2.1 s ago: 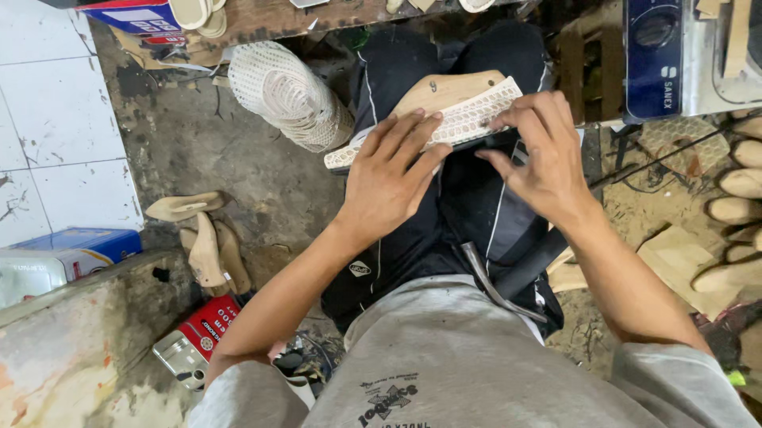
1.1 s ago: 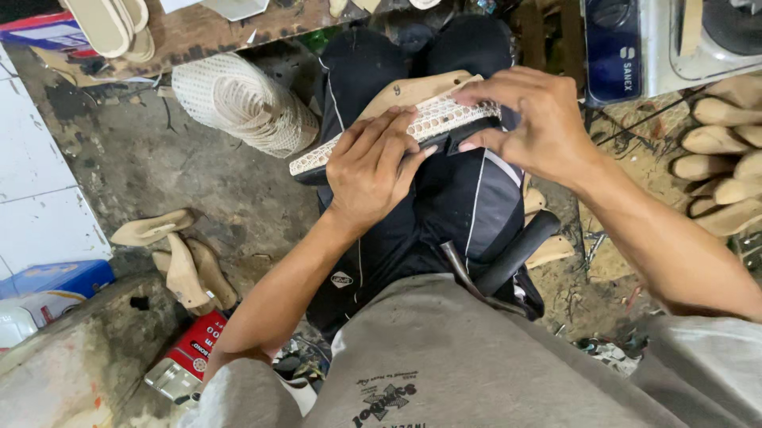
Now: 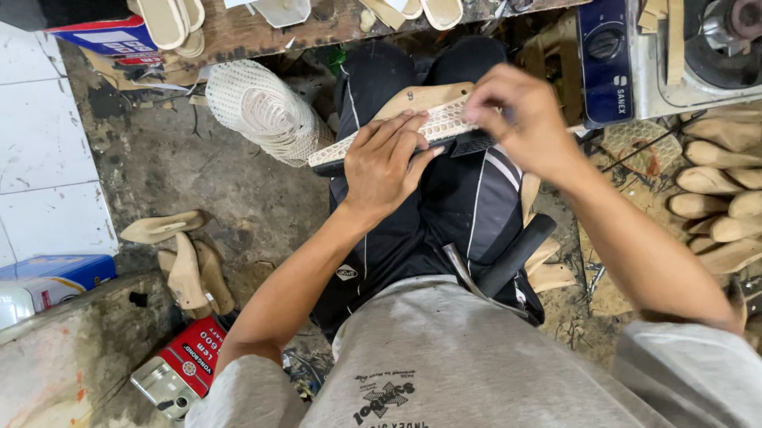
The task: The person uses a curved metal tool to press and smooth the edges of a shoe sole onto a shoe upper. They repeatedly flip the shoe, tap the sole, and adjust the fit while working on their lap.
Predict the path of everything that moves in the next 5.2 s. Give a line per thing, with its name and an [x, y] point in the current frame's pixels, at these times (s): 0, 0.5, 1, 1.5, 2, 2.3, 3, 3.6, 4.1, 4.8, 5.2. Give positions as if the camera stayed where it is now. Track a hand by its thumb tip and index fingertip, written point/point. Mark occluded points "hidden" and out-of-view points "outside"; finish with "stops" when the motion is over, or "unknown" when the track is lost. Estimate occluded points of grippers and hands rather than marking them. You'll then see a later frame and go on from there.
cream woven shoe with black sole on a wooden last: [417, 124] [418, 126] [413, 124] [420, 132] [421, 134] [420, 131] [418, 131] [420, 131] [422, 115] [429, 76] [416, 124]
left hand: [437, 147]/[417, 145] [437, 150]/[420, 144] [434, 147]/[423, 138] [412, 169]/[411, 151] [414, 164]/[407, 161] [418, 159]/[410, 148] [402, 166]/[397, 135] [369, 155]/[370, 126] [384, 86]/[389, 78] [369, 20]/[386, 15] [337, 37]/[415, 33]
right hand: [470, 115]/[475, 109] [465, 156]/[474, 127] [452, 145]/[462, 120] [438, 163]/[438, 147] [430, 161]/[445, 150] [433, 155]/[446, 129] [418, 159]/[421, 128] [469, 151]/[470, 105] [475, 144]/[480, 42] [471, 126]/[523, 16] [480, 228]/[493, 164]

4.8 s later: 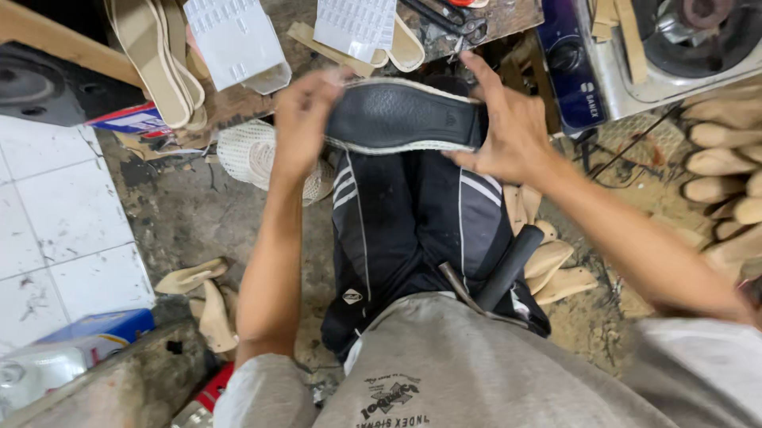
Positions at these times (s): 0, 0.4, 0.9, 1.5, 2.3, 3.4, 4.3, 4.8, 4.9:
cream woven shoe with black sole on a wooden last: [399, 117] [394, 160] [391, 151] [419, 221] [424, 227] [431, 223] [434, 231] [423, 225] [423, 200]
curved metal cobbler's hammer with black handle: [483, 302] [483, 302] [499, 296] [538, 240] [501, 214] [487, 168] [473, 131] [475, 146] [499, 171]
left hand: [336, 81]/[353, 72] [312, 98]/[379, 84] [319, 99]/[386, 100] [411, 151]/[421, 133] [408, 132]/[451, 163] [417, 138]/[458, 166] [423, 145]/[461, 169] [407, 122]/[449, 138] [408, 120]/[460, 132]
right hand: [448, 153]/[472, 54] [468, 246]/[471, 185] [528, 303]/[500, 286] [514, 232]/[499, 219] [479, 222]/[474, 210] [478, 177]/[470, 174] [454, 159]/[446, 152] [466, 150]/[455, 143] [510, 172]/[491, 154]

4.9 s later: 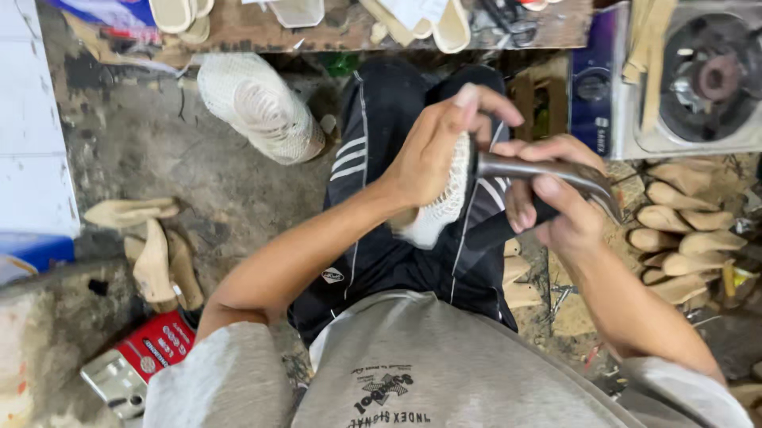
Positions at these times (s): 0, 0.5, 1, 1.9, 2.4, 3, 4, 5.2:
cream woven shoe with black sole on a wooden last: [443, 190] [468, 183] [452, 192] [437, 197] [433, 190] [437, 188] [440, 183] [438, 194]
curved metal cobbler's hammer with black handle: [543, 181] [552, 280] [554, 291] [582, 302] [525, 299] [541, 327] [531, 282] [532, 252]
left hand: [456, 103]/[497, 131] [510, 124]/[549, 149] [515, 173]/[526, 206] [493, 230]/[511, 238] [437, 210]/[411, 175] [450, 216]/[428, 195] [458, 229]/[426, 197] [452, 255]/[415, 217]
right hand: [542, 184]/[526, 162] [537, 271]/[542, 241] [533, 280]/[529, 253] [524, 297]/[516, 272] [522, 307]/[513, 279] [501, 307]/[499, 288] [509, 282]/[505, 268] [504, 239]/[497, 232]

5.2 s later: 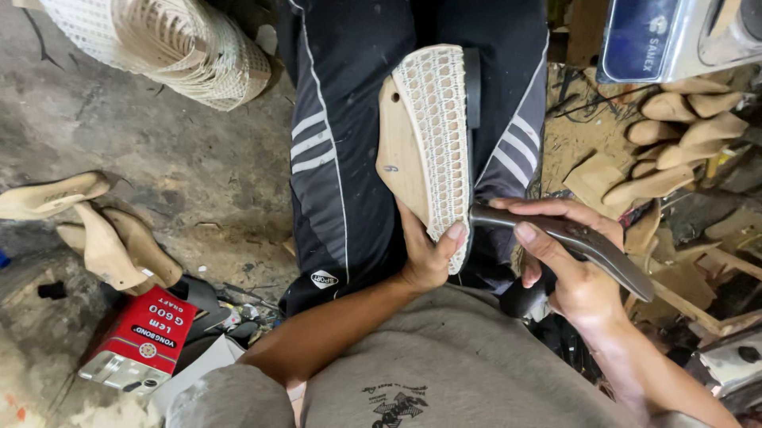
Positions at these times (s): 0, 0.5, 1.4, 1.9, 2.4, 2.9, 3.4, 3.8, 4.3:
cream woven shoe with black sole on a wooden last: [433, 145] [436, 155] [436, 152] [437, 188] [428, 183] [428, 187] [435, 180] [429, 188] [439, 188]
curved metal cobbler's hammer with black handle: [562, 240] [563, 218] [576, 155] [530, 203] [536, 199] [529, 203] [545, 190] [536, 193] [576, 176]
left hand: [457, 224]/[407, 173] [456, 234]/[410, 177] [458, 223]/[423, 171] [417, 199]/[397, 126] [450, 112]/[442, 91] [451, 118]/[453, 102] [461, 121]/[461, 103] [447, 128]/[456, 107] [466, 142]/[468, 118]
right hand: [528, 225]/[517, 210] [528, 205]/[517, 191] [531, 152]/[519, 136] [528, 185]/[506, 172] [533, 191]/[516, 171] [519, 192]/[510, 173] [521, 189]/[512, 170] [529, 179]/[510, 163] [533, 178]/[523, 161]

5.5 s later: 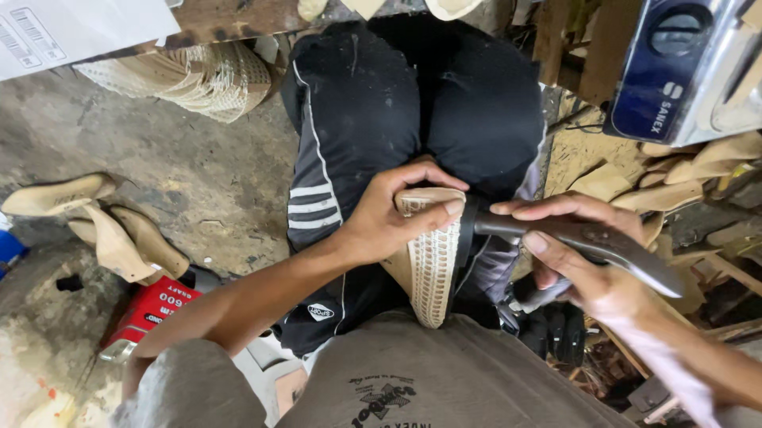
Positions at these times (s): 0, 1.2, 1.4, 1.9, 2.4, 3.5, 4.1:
cream woven shoe with black sole on a wooden last: [431, 250] [459, 340] [453, 342] [451, 329] [442, 319] [421, 188] [423, 171]
curved metal cobbler's hammer with black handle: [576, 240] [541, 308] [532, 324] [594, 366] [603, 375] [526, 294] [525, 295]
left hand: [452, 213]/[462, 194] [469, 333]/[473, 334] [473, 343]/[469, 347] [466, 365]/[468, 373] [457, 371]/[466, 380] [419, 226]/[423, 200] [425, 220]/[418, 195]
right hand: [534, 238]/[524, 217] [552, 310]/[543, 282] [542, 326]/[534, 299] [551, 362]/[545, 340] [546, 366]/[539, 347] [506, 287]/[494, 269] [498, 282]/[491, 266]

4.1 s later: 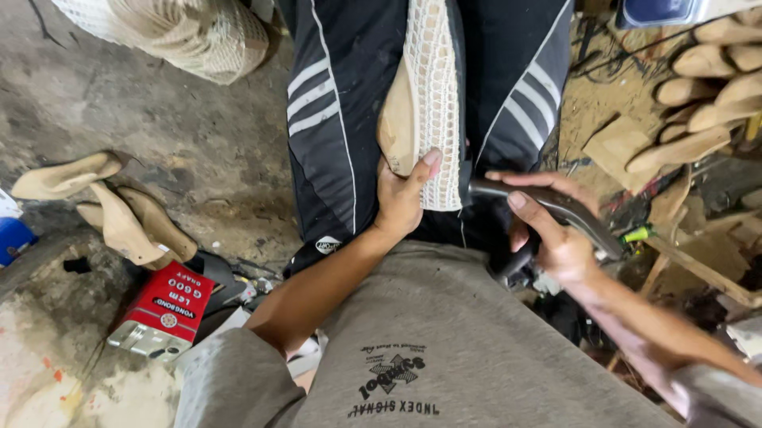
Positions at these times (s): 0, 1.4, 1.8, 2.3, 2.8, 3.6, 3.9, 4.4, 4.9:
cream woven shoe with black sole on a wooden last: [426, 105] [427, 100] [429, 103] [430, 127] [423, 148] [436, 171] [437, 178] [439, 179] [425, 157]
curved metal cobbler's hammer with black handle: [548, 204] [540, 163] [548, 141] [550, 143] [556, 173] [560, 151] [574, 162] [576, 94] [626, 14]
left hand: [433, 156]/[424, 135] [434, 159]/[427, 139] [435, 165]/[430, 147] [434, 179]/[430, 152] [425, 200]/[421, 174] [437, 225]/[428, 202] [442, 230]/[429, 208] [448, 235]/[434, 212] [436, 213]/[423, 186]
right hand: [517, 195]/[507, 181] [509, 147]/[499, 134] [509, 128]/[502, 115] [525, 130]/[511, 116] [500, 159]/[496, 139] [524, 143]/[514, 126] [521, 144]/[516, 122] [525, 97]/[517, 78] [544, 30]/[531, 6]

